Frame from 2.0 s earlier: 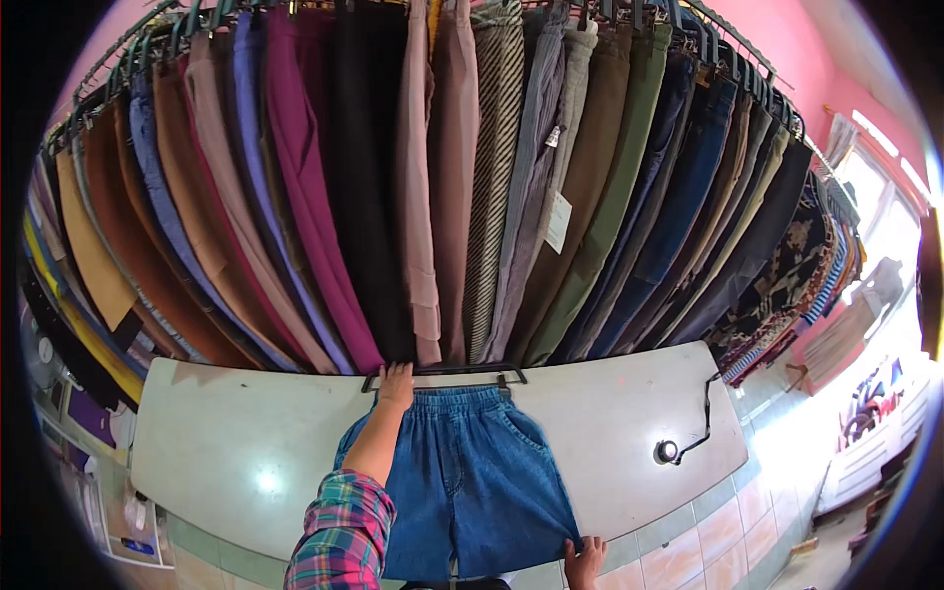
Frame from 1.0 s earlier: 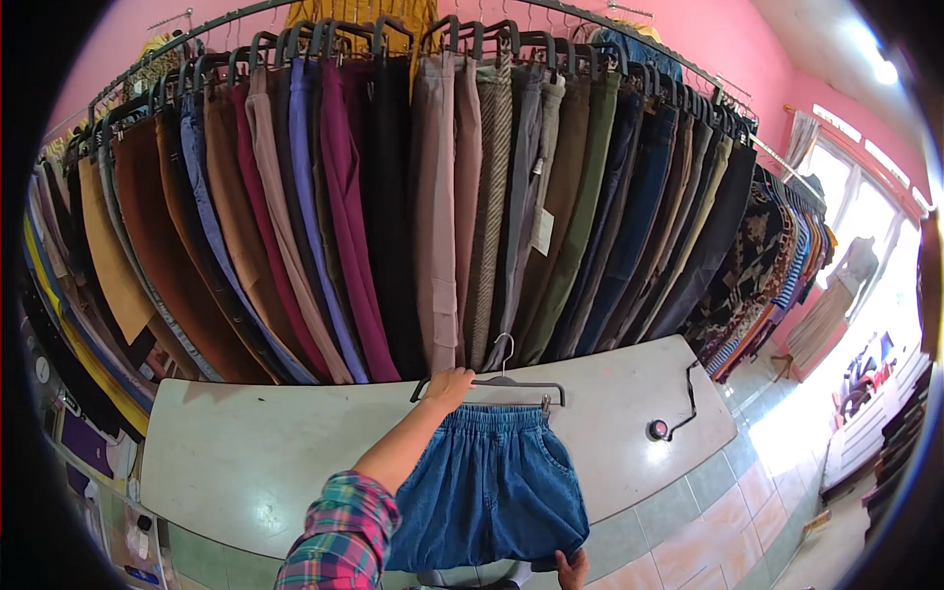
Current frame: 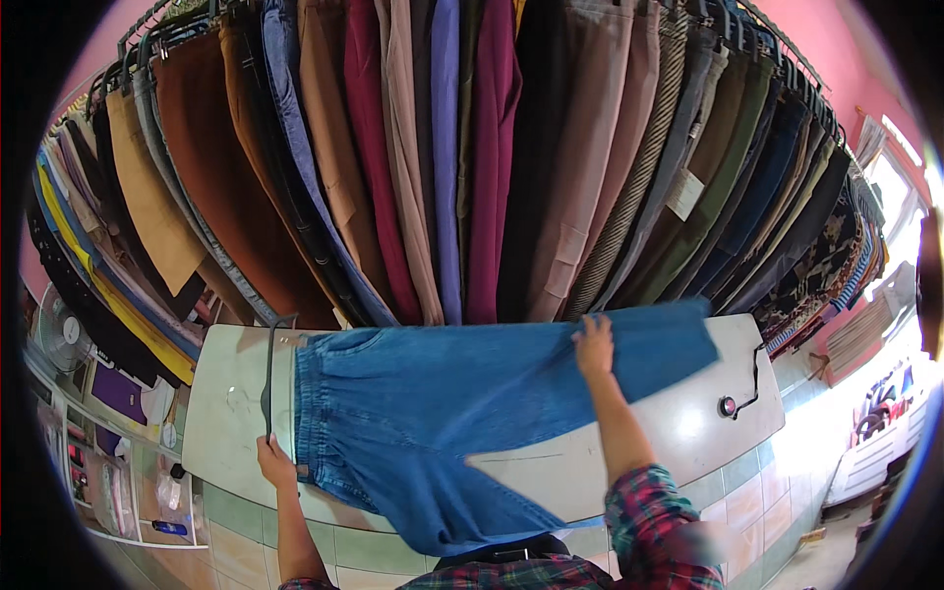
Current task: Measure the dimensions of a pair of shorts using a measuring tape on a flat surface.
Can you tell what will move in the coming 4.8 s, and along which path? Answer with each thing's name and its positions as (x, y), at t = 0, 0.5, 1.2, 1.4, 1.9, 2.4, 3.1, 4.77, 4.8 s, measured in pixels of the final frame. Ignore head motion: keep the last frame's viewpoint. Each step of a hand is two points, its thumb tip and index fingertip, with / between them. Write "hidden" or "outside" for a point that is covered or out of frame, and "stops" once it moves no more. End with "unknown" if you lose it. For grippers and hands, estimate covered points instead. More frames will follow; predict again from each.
blue denim pants on a clip hanger: (450, 406) (444, 407) (425, 415) (425, 416) (450, 434) (483, 430) (514, 417) (522, 428) (521, 427)
left hand: (269, 433)/(270, 440) (260, 441)/(260, 449) (321, 448)/(306, 429) (325, 445)/(306, 427) (316, 443)/(299, 430) (305, 456)/(288, 438) (373, 509)/(374, 500) (392, 391)/(355, 367) (392, 391)/(355, 367)
right hand: (578, 335)/(585, 321) (618, 377)/(641, 370) (487, 516)/(491, 509) (468, 523)/(473, 516) (603, 505)/(602, 497) (683, 432)/(688, 422) (684, 403)/(687, 412) (625, 377)/(634, 352) (626, 375)/(634, 351)

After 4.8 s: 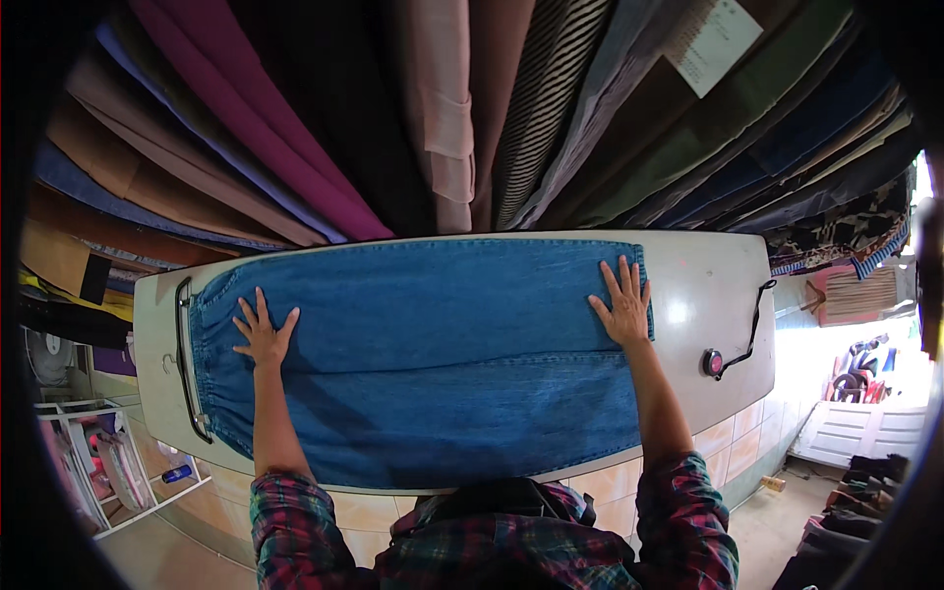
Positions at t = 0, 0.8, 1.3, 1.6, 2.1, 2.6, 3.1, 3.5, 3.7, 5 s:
blue denim pants on a clip hanger: (435, 363) (428, 339) (430, 347) (415, 343) (417, 347) (429, 339) (429, 341) (432, 337) (429, 341) (414, 328)
left hand: (295, 315)/(255, 293) (255, 416)/(246, 427) (228, 433)/(231, 425) (254, 432)/(255, 430) (241, 423)/(218, 410) (332, 368)/(323, 355) (329, 356)/(308, 342) (283, 449)/(257, 448) (288, 459)/(259, 457) (307, 434)/(277, 419)
right hand: (586, 299)/(602, 265) (625, 430)/(646, 426) (704, 387)/(713, 371) (647, 411)/(660, 400) (641, 418)/(662, 396) (654, 359)/(657, 357) (652, 354)/(659, 353) (654, 387)/(658, 393) (653, 391)/(656, 398) (701, 361)/(716, 351)

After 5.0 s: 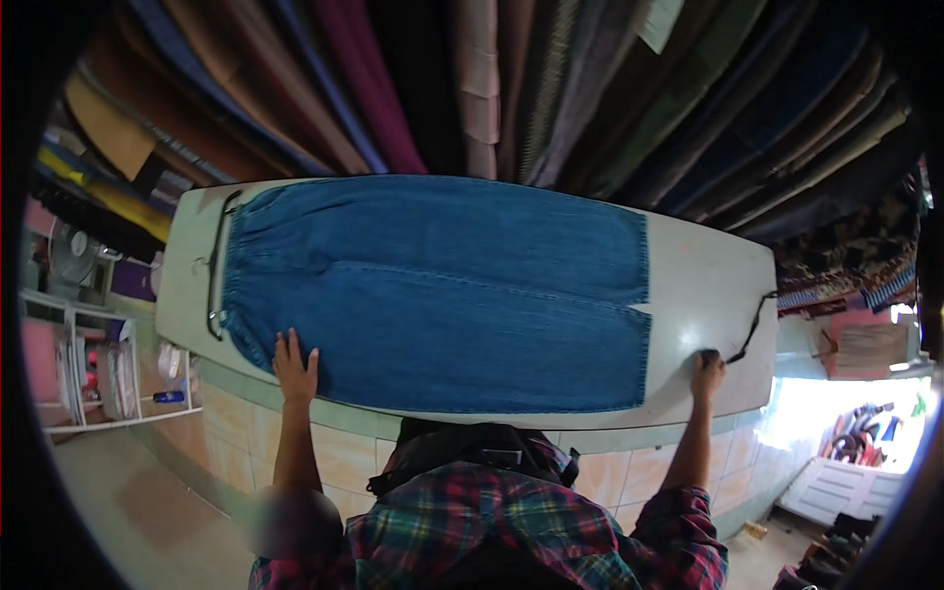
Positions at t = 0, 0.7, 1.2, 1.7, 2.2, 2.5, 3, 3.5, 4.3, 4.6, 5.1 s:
retractable tape measure with black strap: (710, 360) (466, 405) (304, 360) (357, 332) (376, 327) (386, 325) (422, 330) (421, 330) (419, 329) (514, 329) (582, 338)
left hand: (308, 349)/(285, 329) (260, 338)/(247, 310) (315, 355)/(320, 348) (239, 311)/(222, 308) (234, 302)/(220, 299) (231, 302)/(219, 295) (231, 300)/(218, 294) (232, 296)/(219, 289) (398, 350)/(396, 328) (390, 349)/(390, 328) (384, 347)/(385, 327)
right hand: (698, 358)/(714, 352) (482, 398)/(474, 389) (307, 362)/(321, 346) (356, 335)/(365, 334) (377, 331)/(386, 327) (388, 326)/(396, 324) (427, 330)/(433, 328) (427, 329)/(431, 327) (422, 329)/(427, 329) (503, 333)/(510, 333) (570, 340)/(577, 340)

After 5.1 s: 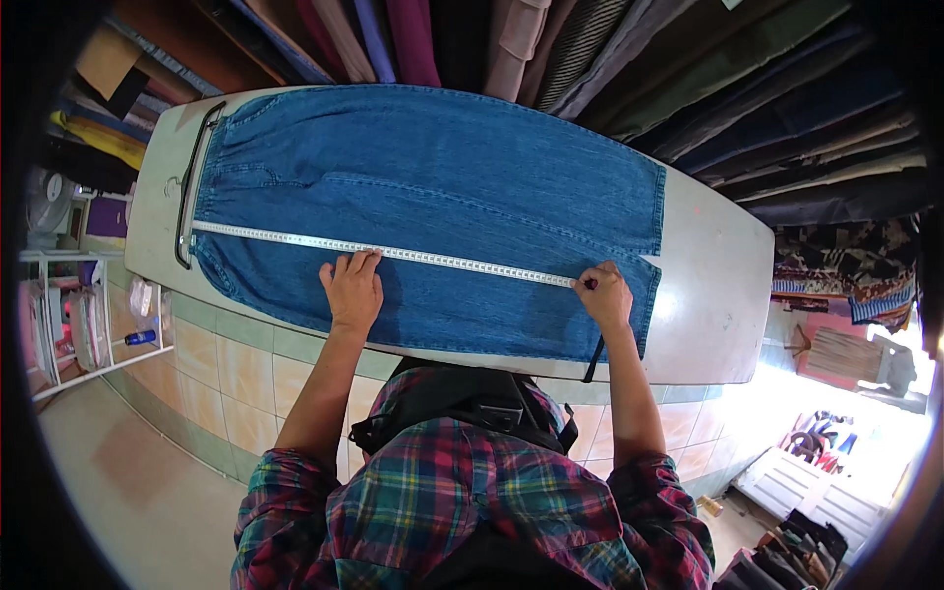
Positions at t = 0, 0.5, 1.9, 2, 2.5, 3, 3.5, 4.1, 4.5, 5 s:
retractable tape measure with black strap: (590, 283) (589, 283) (659, 301) (659, 301) (657, 299) (647, 302) (611, 299) (631, 345) (639, 348) (627, 374)
left hand: (372, 274)/(374, 253) (443, 293)/(441, 263) (469, 292)/(479, 270) (468, 292)/(479, 271) unknown
right hand: (574, 284)/(580, 285) (573, 286)/(578, 286) (647, 304)/(648, 300) (647, 304)/(647, 300) (646, 303)/(646, 300) (634, 312)/(641, 293) (599, 305)/(606, 289) (620, 342)/(638, 336) (627, 349)/(648, 333) (617, 370)/(633, 345)

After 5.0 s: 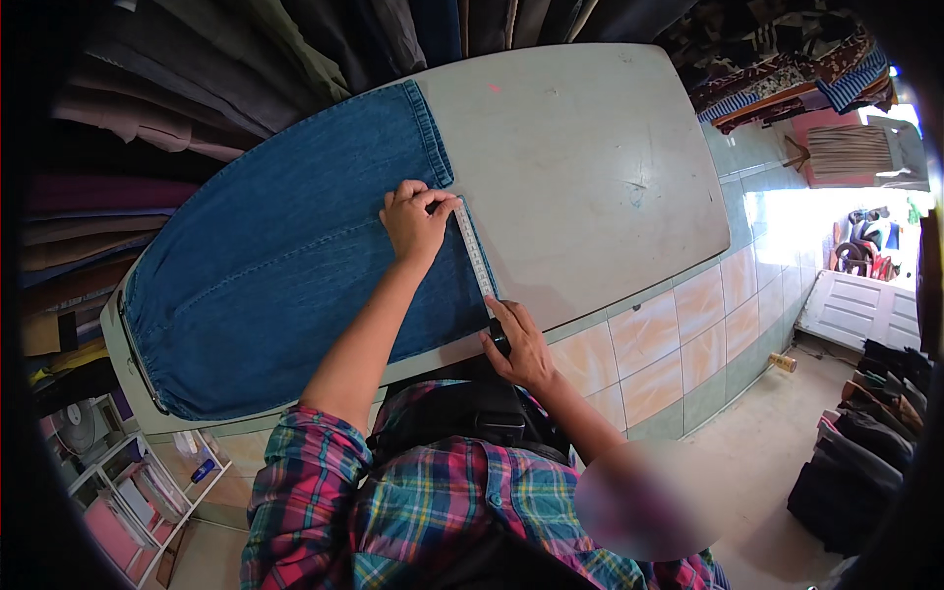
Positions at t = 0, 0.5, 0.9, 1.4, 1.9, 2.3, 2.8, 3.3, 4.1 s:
retractable tape measure with black strap: (499, 336) (508, 352) (508, 355) (507, 354) (506, 355) (511, 352) (568, 279) (553, 266) (530, 244)
left hand: (456, 202)/(444, 200) (456, 198)/(444, 196) (457, 198)/(445, 196) (457, 198)/(445, 196) (458, 199)/(445, 196) (450, 193)/(442, 193) (368, 268)/(372, 260) (276, 360)/(276, 354) (187, 397)/(190, 392)
right hand: (484, 336)/(490, 298) (497, 361)/(501, 329) (496, 360)/(499, 331) (496, 360)/(498, 331) (496, 359)/(498, 330) (498, 355)/(504, 323) (567, 250)/(563, 236) (811, 79)/(793, 40) (465, 207)/(492, 172)

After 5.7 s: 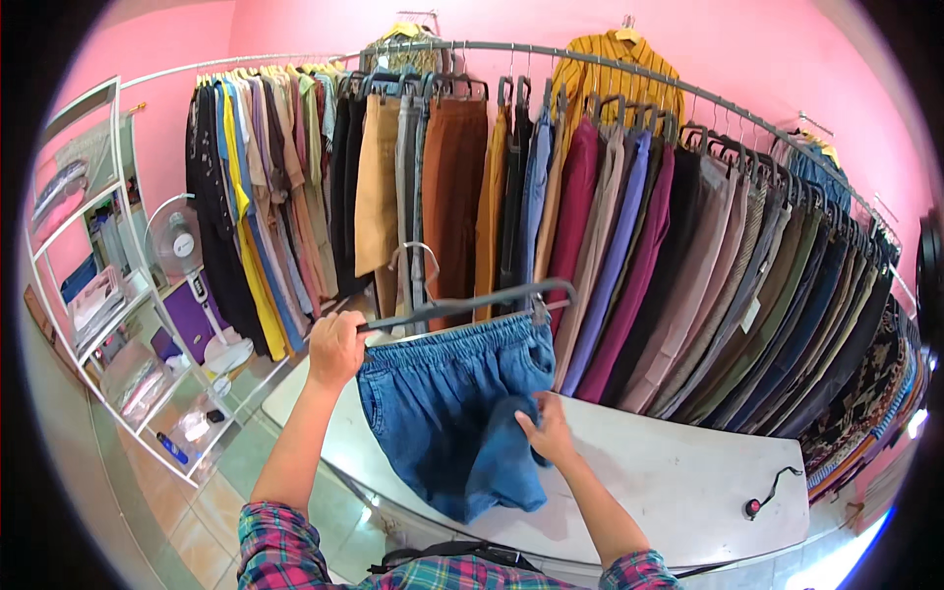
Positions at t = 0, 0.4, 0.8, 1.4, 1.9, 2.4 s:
blue denim pants on a clip hanger: (460, 410) (453, 415) (468, 381) (489, 232) (483, 218) (492, 220)
left hand: (368, 328)/(357, 323) (369, 298)/(359, 287) (380, 309)/(370, 283) (328, 406)/(326, 402) (333, 411)/(327, 408) (341, 419)/(332, 413)
right hand: (525, 406)/(536, 394) (499, 365)/(508, 350) (481, 280)/(485, 262) (478, 54)/(488, 64) (471, 72)/(478, 77) (477, 81)/(482, 84)

